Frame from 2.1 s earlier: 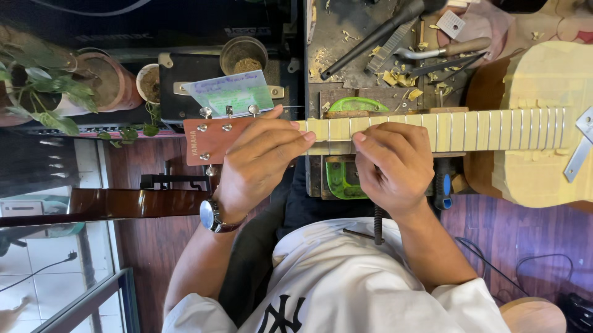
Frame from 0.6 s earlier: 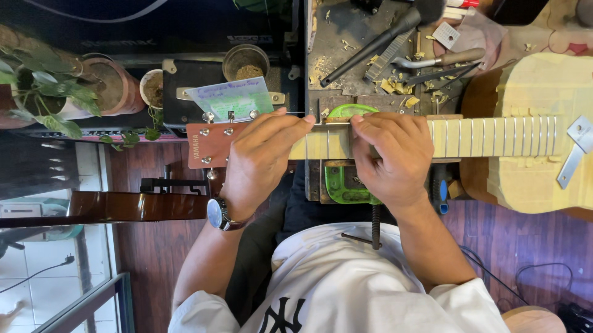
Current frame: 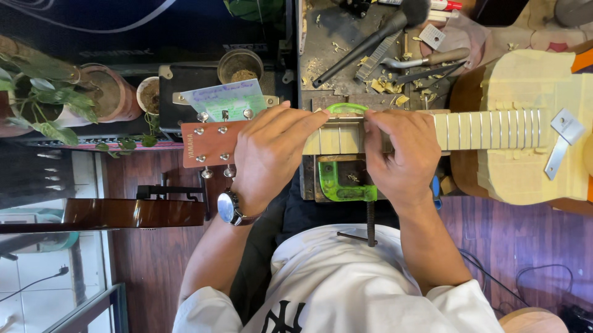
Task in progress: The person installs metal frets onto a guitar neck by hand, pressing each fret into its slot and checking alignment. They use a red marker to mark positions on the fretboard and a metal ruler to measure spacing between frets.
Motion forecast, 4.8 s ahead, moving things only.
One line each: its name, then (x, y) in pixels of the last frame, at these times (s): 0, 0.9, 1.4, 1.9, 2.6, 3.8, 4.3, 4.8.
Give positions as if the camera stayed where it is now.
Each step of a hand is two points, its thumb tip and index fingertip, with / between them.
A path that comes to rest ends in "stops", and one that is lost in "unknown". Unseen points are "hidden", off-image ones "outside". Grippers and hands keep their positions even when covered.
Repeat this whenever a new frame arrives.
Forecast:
small flat metal fret rocker (straightedge): (345, 120) (347, 115) (344, 137) (345, 137) (345, 139) (342, 136) (344, 135) (343, 150)
left hand: (309, 121)/(327, 113) (308, 120)/(330, 113) (314, 135)/(331, 129) (315, 137)/(331, 131) (314, 138)/(330, 133) (314, 137)/(327, 130) (313, 134)/(329, 126) (313, 145)/(328, 148)
right hand: (373, 118)/(367, 116) (375, 116)/(365, 115) (378, 129)/(363, 127) (380, 130)/(360, 129) (377, 130)/(362, 130) (373, 129)/(358, 131) (378, 127)/(361, 126) (378, 141)/(361, 142)

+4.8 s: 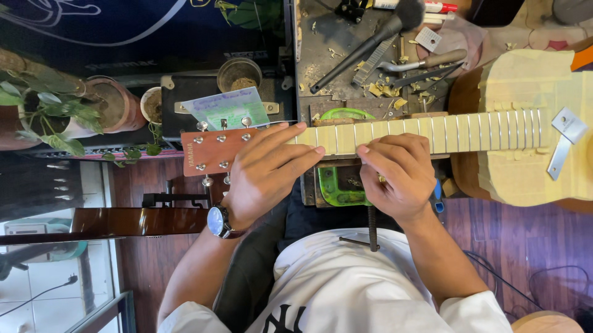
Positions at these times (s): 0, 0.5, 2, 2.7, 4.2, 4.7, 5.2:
small flat metal fret rocker (straightedge): (340, 157) (340, 158) (359, 138) (362, 122) (361, 143) (363, 155) (361, 157)
left hand: (310, 153)/(324, 156) (308, 154)/(322, 157) (327, 139)/(341, 137) (328, 127)/(346, 119) (328, 144)/(346, 133) (331, 153)/(347, 150) (332, 154)/(347, 153)
right hand: (375, 147)/(357, 149) (374, 148)/(357, 150) (392, 132)/(380, 128) (393, 123)/(380, 116) (392, 135)/(379, 132) (396, 145)/(380, 145) (391, 149)/(377, 148)

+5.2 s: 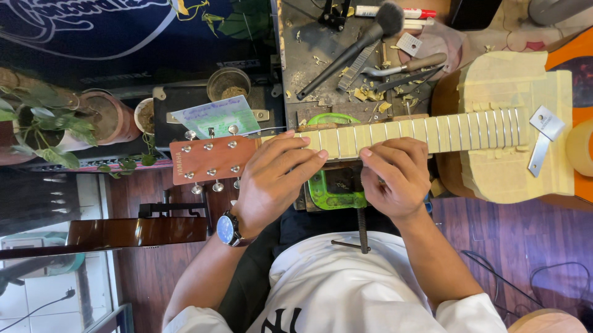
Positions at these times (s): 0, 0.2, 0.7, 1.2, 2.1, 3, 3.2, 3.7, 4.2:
small flat metal fret rocker (straightedge): (344, 160) (346, 164) (346, 164) (355, 150) (361, 124) (362, 142) (360, 142) (362, 157) (363, 160)
left hand: (315, 158)/(329, 157) (315, 162)/(328, 163) (317, 162)/(329, 162) (323, 149)/(336, 146) (328, 129)/(347, 122) (328, 142)/(346, 136) (329, 142)/(346, 136) (332, 154)/(345, 152) (332, 156)/(345, 157)
right hand: (374, 151)/(359, 151) (372, 154)/(360, 156) (372, 154)/(360, 157) (384, 142)/(372, 142) (389, 123)/(379, 120) (390, 134)/(379, 131) (392, 134)/(379, 130) (391, 147)/(379, 147) (390, 150)/(379, 152)

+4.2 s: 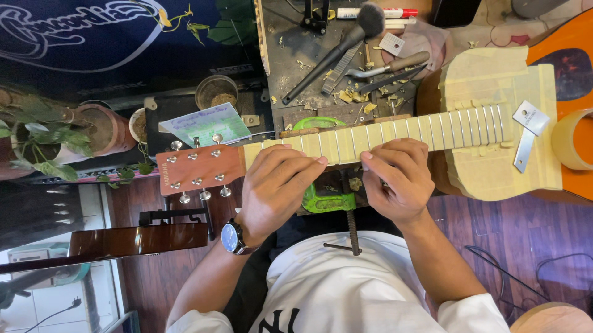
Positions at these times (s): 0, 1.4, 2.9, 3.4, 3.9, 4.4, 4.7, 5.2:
small flat metal fret rocker (straightedge): (344, 165) (358, 126) stops
left hand: (313, 163)/(325, 163) (324, 133)/(340, 126) (324, 136)/(342, 128) stops
right hand: (371, 153)/(360, 156) (385, 126)/(375, 119) stops

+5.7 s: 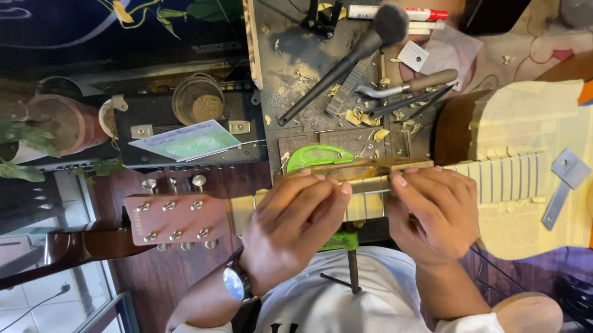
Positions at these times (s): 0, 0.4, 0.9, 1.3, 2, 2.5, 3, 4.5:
left hand: (340, 197)/(350, 188) (344, 194)/(342, 191) (345, 191)/(342, 191) (343, 191)/(346, 185) (336, 198)/(349, 184) (336, 198)/(349, 185) (330, 196)/(349, 186) (327, 196)/(350, 189)
right hand: (402, 178)/(393, 179) (407, 196)/(401, 191) (405, 195)/(402, 191) (411, 186)/(404, 183) (405, 177)/(396, 176) stops

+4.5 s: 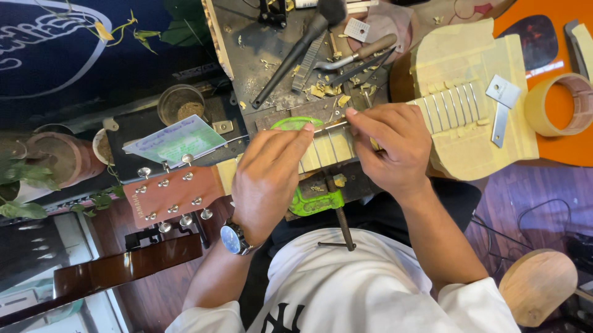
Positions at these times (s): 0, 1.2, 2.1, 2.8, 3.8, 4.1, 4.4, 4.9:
small flat metal fret rocker (straightedge): (331, 127) (334, 125) (330, 131) (335, 152) (337, 162) (338, 163) (338, 166) (346, 149)
left hand: (297, 142)/(313, 129) (299, 140)/(310, 131) (301, 144)/(316, 134) (304, 157)/(319, 149) (310, 166)/(323, 162) (310, 168)/(325, 165) (310, 171)/(324, 170) (318, 154)/(327, 149)
right hand: (362, 119)/(347, 114) (362, 122)/(357, 107) (359, 122)/(345, 124) (359, 135)/(350, 139) (364, 145)/(352, 147) (364, 148)/(354, 151) (363, 148)/(351, 155) (372, 134)/(364, 139)

